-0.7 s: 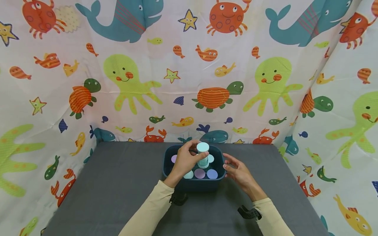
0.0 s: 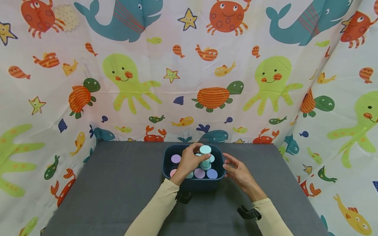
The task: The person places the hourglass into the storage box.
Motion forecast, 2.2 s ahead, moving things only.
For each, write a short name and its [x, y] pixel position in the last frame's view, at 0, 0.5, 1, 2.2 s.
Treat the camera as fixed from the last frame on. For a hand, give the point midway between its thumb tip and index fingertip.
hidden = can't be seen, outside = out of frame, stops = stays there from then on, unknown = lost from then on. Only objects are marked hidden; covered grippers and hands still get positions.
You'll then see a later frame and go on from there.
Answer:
turquoise hourglass: [206, 157] [206, 160] [207, 163] [205, 168]
left hand: [208, 150] [209, 154] [210, 160] [208, 165]

